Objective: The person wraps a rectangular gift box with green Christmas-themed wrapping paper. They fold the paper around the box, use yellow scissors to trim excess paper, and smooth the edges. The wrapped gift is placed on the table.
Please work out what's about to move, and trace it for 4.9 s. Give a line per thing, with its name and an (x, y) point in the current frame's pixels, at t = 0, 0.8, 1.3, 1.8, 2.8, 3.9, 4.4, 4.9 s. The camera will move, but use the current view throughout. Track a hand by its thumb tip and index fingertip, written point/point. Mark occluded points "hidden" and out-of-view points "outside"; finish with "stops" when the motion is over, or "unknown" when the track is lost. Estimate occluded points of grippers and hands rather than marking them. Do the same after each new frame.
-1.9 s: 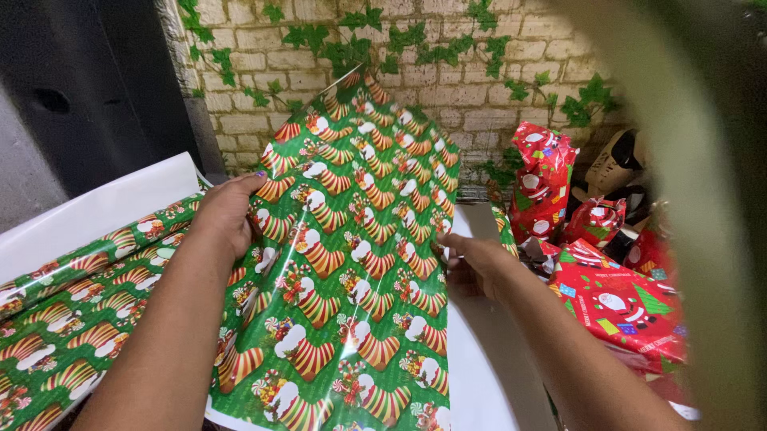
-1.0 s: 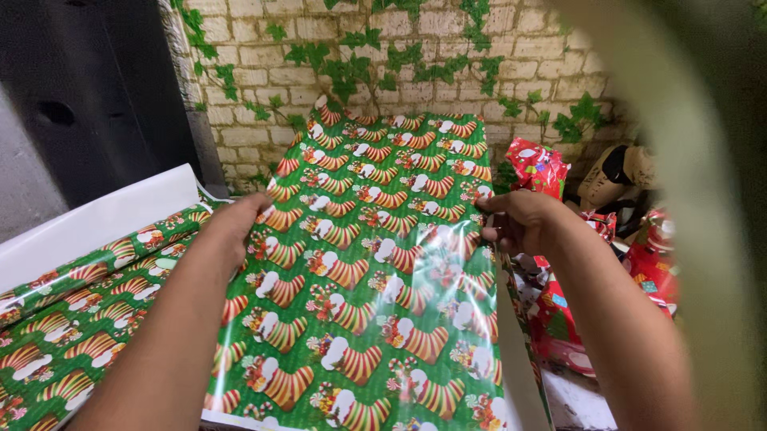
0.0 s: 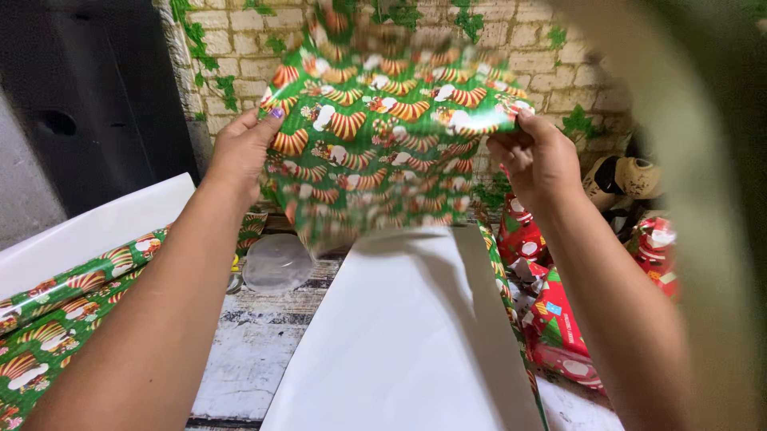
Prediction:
small green stocking-print wrapping paper sheet: (386, 132) (383, 244) (377, 255) (388, 259) (386, 260) (390, 252) (412, 229) (391, 251)
left hand: (279, 114)/(288, 111) (298, 262)/(290, 247) (278, 261)/(274, 263) (286, 260)/(279, 258) (302, 275)/(282, 263) (289, 290)/(297, 275) (315, 270)/(312, 243) (296, 262)/(297, 273)
right hand: (527, 116)/(513, 114) (454, 225)/(454, 223) (467, 262)/(481, 258) (467, 270)/(466, 272) (475, 272)/(493, 263) (483, 269)/(502, 256) (513, 261)/(521, 257) (485, 270)/(498, 267)

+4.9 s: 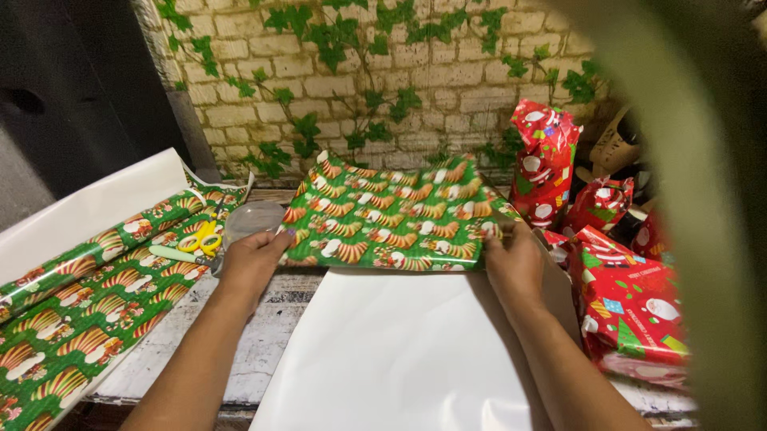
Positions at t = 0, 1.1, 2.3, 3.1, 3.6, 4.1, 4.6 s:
small green stocking-print wrapping paper sheet: (389, 219) (376, 240) (388, 237) (388, 238) (383, 241) (393, 238) (395, 237)
left hand: (290, 236)/(292, 248) (289, 262)/(279, 274) (300, 260)/(285, 260) (337, 261)/(301, 254) (352, 270)/(354, 255) (361, 282)/(363, 248) (366, 280)/(356, 245)
right hand: (490, 233)/(504, 229) (470, 252)/(473, 251) (487, 252)/(500, 249) (490, 254)/(494, 244) (486, 262)/(499, 243) (355, 306)/(370, 269) (376, 300)/(418, 261)

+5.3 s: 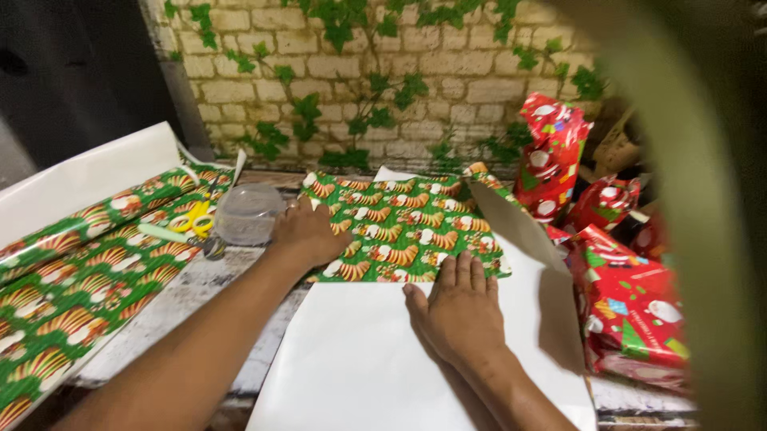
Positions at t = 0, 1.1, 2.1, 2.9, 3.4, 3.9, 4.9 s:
left hand: (353, 236)/(322, 213) (348, 210)/(330, 185) (282, 249)/(272, 247) (305, 262)/(287, 217) (297, 284)/(301, 235) (292, 283)/(309, 244) (303, 276)/(310, 263)
right hand: (412, 287)/(455, 258) (415, 284)/(456, 254) (506, 252)/(517, 249) (515, 250)/(523, 249) (518, 253)/(525, 252) (507, 265)/(515, 259) (508, 262)/(516, 257)

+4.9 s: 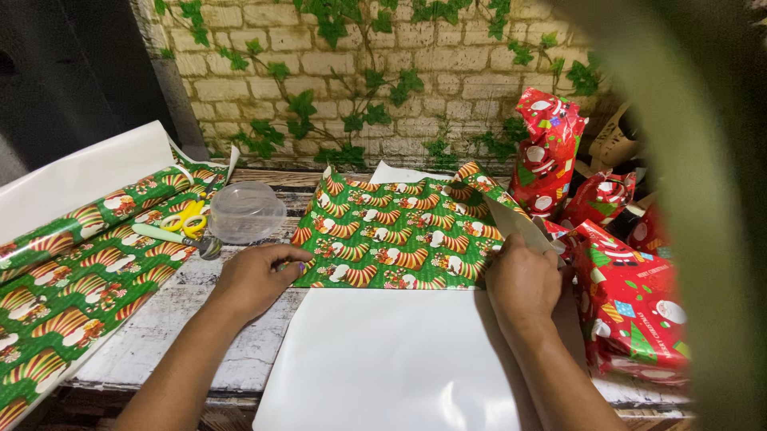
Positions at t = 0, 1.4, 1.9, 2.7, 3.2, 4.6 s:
small green stocking-print wrapping paper sheet: (395, 236) (395, 237) (394, 229) (395, 225) (373, 225) (355, 216)
yellow-handled scissors: (188, 215) (188, 215) (188, 215) (188, 215) (188, 215) (452, 220)
left hand: (298, 272)/(306, 258) (312, 278)/(332, 264) (327, 273)/(297, 238) (362, 273)/(345, 228) (287, 230)/(278, 221) (442, 237)/(432, 225)
right hand: (503, 255)/(511, 250) (412, 295)/(431, 259) (401, 282)/(431, 248) (434, 270)/(461, 242) (448, 256)/(475, 228) (453, 225)/(434, 224)

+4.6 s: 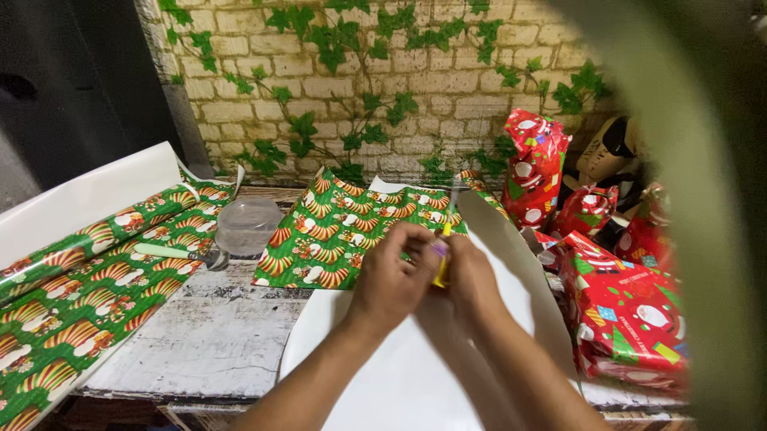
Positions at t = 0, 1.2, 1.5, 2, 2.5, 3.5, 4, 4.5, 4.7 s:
small green stocking-print wrapping paper sheet: (354, 231) (374, 242) (373, 246) (353, 227) (284, 220) (324, 223) (310, 225) (307, 218) (303, 223)
yellow-handled scissors: (446, 233) (461, 259) (462, 255) (464, 243) (462, 264) (438, 251) (463, 266) stops
left hand: (437, 250)/(428, 239) (292, 272)/(259, 271) (287, 258)/(287, 265) (289, 249)/(284, 254) (347, 237)/(348, 242) (397, 256)/(398, 257) (376, 254)/(394, 262) (376, 246)/(380, 267) (362, 246)/(370, 269)
right hand: (449, 238)/(430, 238) (457, 274)/(477, 262) (458, 269)/(475, 256) (460, 252)/(466, 248) (455, 266)/(467, 253) (436, 257)/(445, 266) (476, 294)/(490, 287) (458, 296)/(490, 292) (456, 295)/(488, 290)

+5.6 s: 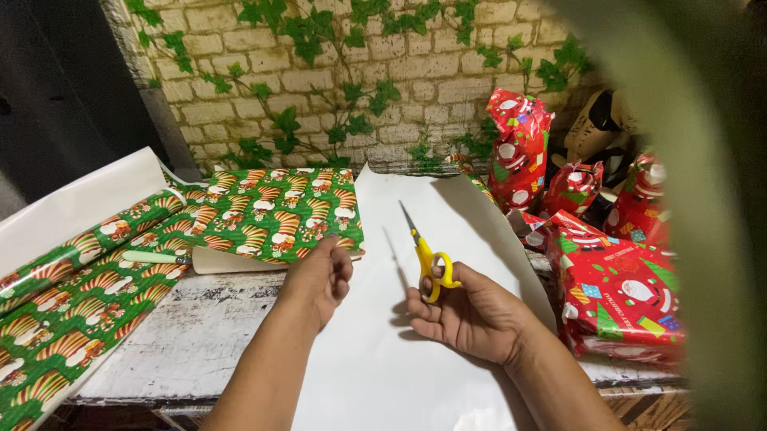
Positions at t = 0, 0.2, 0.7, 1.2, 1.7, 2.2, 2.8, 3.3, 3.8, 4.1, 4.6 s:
small green stocking-print wrapping paper sheet: (278, 218) (277, 217) (275, 219) (286, 199) (283, 198) (288, 200) (306, 208) (308, 210) (306, 213) stops
yellow-handled scissors: (423, 251) (426, 249) (418, 252) (409, 259) (412, 263) (415, 248) (411, 238) (413, 248) (412, 255) stops
left hand: (331, 237)/(342, 253) (331, 239)/(342, 256) (303, 259)/(307, 282) (316, 228)/(327, 247) (300, 201)/(313, 205) (316, 207)/(326, 214) (335, 217)/(365, 263) (380, 224)/(379, 228) (381, 234)/(380, 237) (380, 235)/(377, 237) (383, 244)/(382, 244)
right hand: (447, 258)/(426, 280) (443, 262)/(422, 283) (449, 265)/(430, 281) (434, 273)/(416, 293) (465, 267)/(414, 322) (472, 253)/(413, 302) (463, 247)/(409, 293) (460, 253)/(399, 297) (451, 260)/(414, 304) (442, 268)/(413, 307) (447, 261)/(412, 304)

